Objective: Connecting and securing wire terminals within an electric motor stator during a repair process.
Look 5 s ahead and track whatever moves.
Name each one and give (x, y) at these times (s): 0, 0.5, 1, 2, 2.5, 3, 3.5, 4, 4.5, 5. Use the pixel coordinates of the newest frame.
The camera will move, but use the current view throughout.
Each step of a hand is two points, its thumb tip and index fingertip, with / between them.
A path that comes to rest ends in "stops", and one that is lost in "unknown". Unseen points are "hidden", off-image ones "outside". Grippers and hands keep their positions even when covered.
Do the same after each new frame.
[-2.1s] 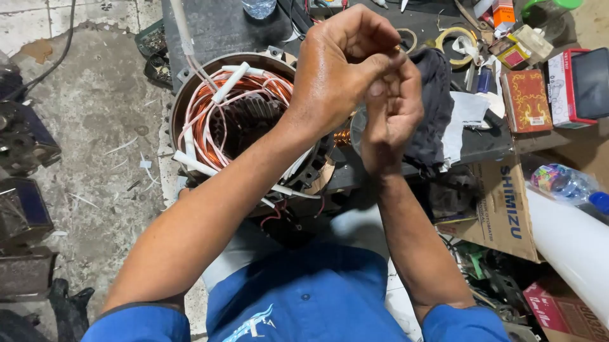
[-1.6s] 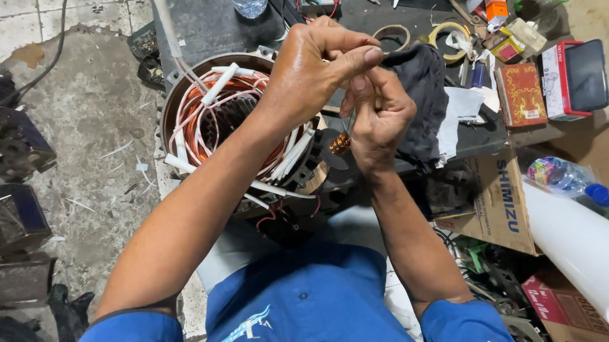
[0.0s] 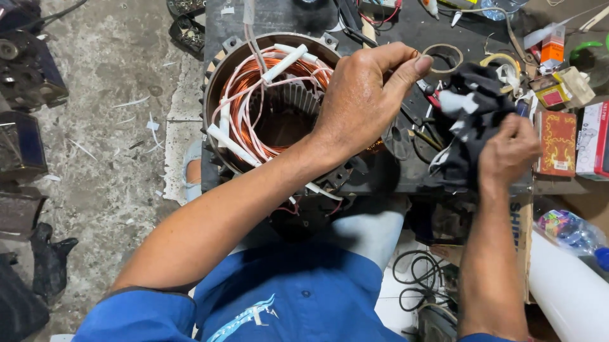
black cloth: (472, 119) (526, 127) (574, 134) outside stops
metal scissors: (419, 136) (419, 136) (419, 136) (437, 130) (449, 140) (486, 181) (411, 186) (398, 176) (389, 178) (395, 189)
spool of copper wire: (383, 143) (383, 143) (383, 143) (383, 143) (383, 143) (383, 141) (418, 142) stops
piece of copper wire: (415, 57) (404, 58) (396, 58) (404, 70) (406, 73) (415, 71) (422, 86) (422, 90) (426, 92) (391, 48)
left hand: (422, 62)/(416, 79) (413, 63)/(412, 81) (407, 67)/(404, 87) (413, 69)/(415, 74) (412, 66)/(415, 72) (426, 58)/(428, 65) (429, 78)/(430, 81) (433, 83)/(433, 80) (441, 86)/(442, 84) (397, 29)/(406, 18)

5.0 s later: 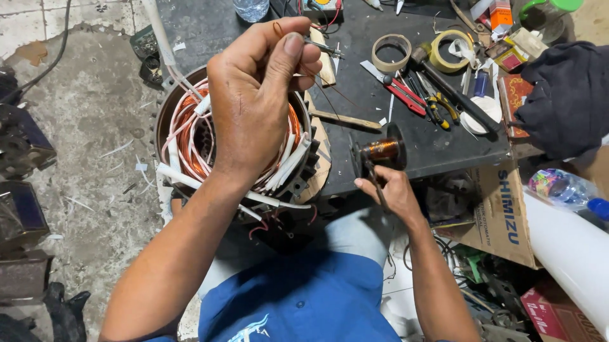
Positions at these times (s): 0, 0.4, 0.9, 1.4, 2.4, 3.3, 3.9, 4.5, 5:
metal scissors: (375, 182) (387, 171) (428, 146) stops
yellow-handled pliers: (439, 105) (439, 105) (439, 105) (439, 105) (439, 105) (439, 105) (439, 105) (439, 105) (456, 105)
piece of copper wire: (303, 57) (283, 62) (337, 172) (372, 228) (365, 236) (397, 214) (354, 201) (313, 215) (295, 215)
left hand: (299, 40)/(311, 27) (287, 63)/(306, 41) (323, 179)/(342, 168) (365, 240)/(367, 246) (353, 244)/(356, 256) (374, 253)/(382, 225) (348, 213)/(358, 204) (303, 232)/(313, 217) (287, 232)/(297, 219)
right hand: (359, 184)/(374, 191) (369, 176)/(385, 183) (421, 151)/(437, 143) (382, 243)/(377, 225) (429, 231)/(410, 206) (426, 208)/(422, 206) (450, 116)/(454, 105) (436, 115)/(462, 103) (451, 111)/(466, 105)

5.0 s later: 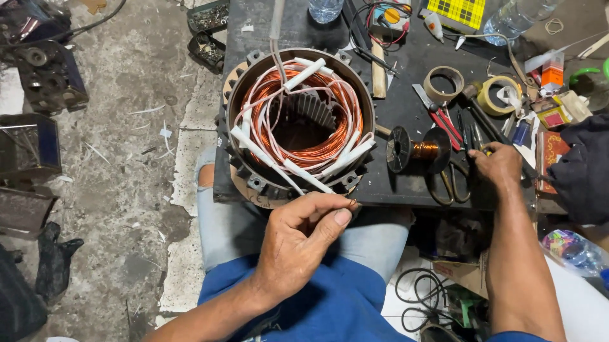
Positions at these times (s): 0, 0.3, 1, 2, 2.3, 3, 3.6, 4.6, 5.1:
yellow-handled pliers: (483, 147) (507, 156) (431, 188) (388, 218) (388, 218) (387, 226) (386, 216) (385, 216) (477, 165)
piece of copper wire: (354, 204) (348, 203) (357, 206) (368, 226) (369, 226) (365, 240) (368, 220) (366, 216) (283, 193)
left hand: (344, 218)/(353, 209) (339, 216)/(348, 204) (348, 217)/(355, 210) (361, 228)/(366, 233) (362, 226)/(364, 234) (360, 235)/(359, 245) (361, 224)/(363, 228) (359, 221)/(362, 221) (274, 191)/(286, 187)
right hand: (471, 153)/(485, 151) (504, 152)/(508, 154) (422, 198)/(422, 170) (379, 204)/(382, 196) (379, 203)/(381, 193) (386, 199)/(386, 195) (384, 201)/(383, 189) (380, 222)/(378, 198) (472, 173)/(487, 171)

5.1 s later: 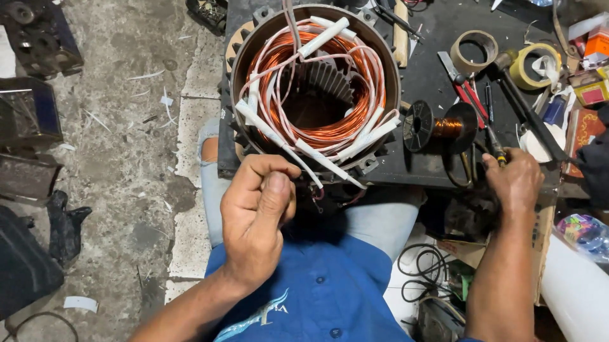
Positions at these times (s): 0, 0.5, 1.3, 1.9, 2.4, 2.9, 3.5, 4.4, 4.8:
yellow-handled pliers: (497, 150) (504, 164) stops
piece of copper wire: (291, 181) (332, 235) (293, 223) (343, 206) (409, 212) (408, 242) (389, 217) (509, 122) (440, 115)
left hand: (281, 179)/(295, 174) (315, 207)/(318, 198) (260, 186)/(257, 181) (269, 135)/(272, 115) (308, 142)/(301, 114) (328, 160)/(343, 155) (286, 145)/(309, 169) (340, 161)/(333, 133) (334, 160)/(331, 133)
right hand: (489, 158)/(506, 156) (334, 248)/(337, 230) (319, 237)/(317, 225) (440, 282)/(435, 261) (572, 276)/(529, 269) (594, 299)/(529, 297) (505, 171)/(487, 182) (549, 85)/(530, 100) (465, 87)/(458, 99)

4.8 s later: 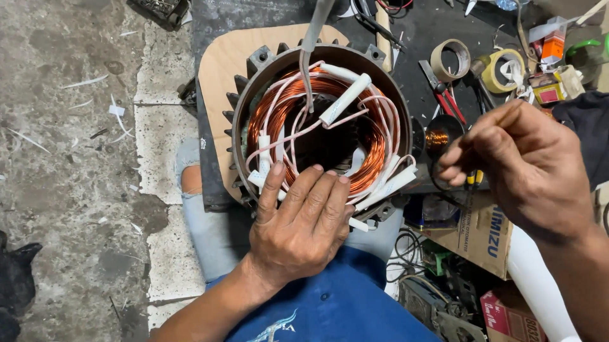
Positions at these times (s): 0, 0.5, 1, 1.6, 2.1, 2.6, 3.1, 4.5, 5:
piece of copper wire: (457, 157) hidden hidden hidden (400, 202) (399, 205) hidden (392, 182) (393, 184)
motor stator with copper windings: (321, 133) (318, 128) (316, 120) (322, 129) (338, 137) stops
left hand: (351, 206)/(344, 177) (343, 198)/(340, 180) (341, 194)/(339, 176) (340, 154)/(347, 148) (318, 143)/(321, 142) (364, 126)/(357, 137) (375, 154)/(381, 151) (384, 197)/(391, 172) (385, 193)/(394, 176)
right hand: (485, 132)/(474, 141) (415, 232)/(410, 228) (394, 233)/(395, 229) (388, 207)/(383, 195) (416, 196)/(413, 203) (411, 196)/(410, 197) (406, 198)/(403, 196) (394, 187)/(397, 193) (392, 188)/(394, 192)

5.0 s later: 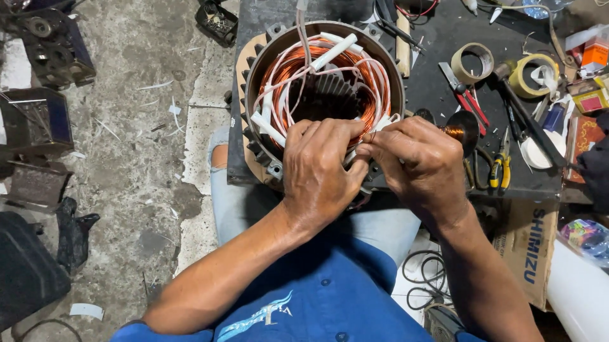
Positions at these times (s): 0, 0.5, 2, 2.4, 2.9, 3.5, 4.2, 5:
right hand: (365, 141)/(367, 144) (368, 140)/(373, 137) (367, 132)/(367, 134) (382, 147)/(389, 134) (392, 144)/(367, 131) (398, 148)/(378, 134) (380, 138)/(378, 131) (399, 154)/(374, 134)

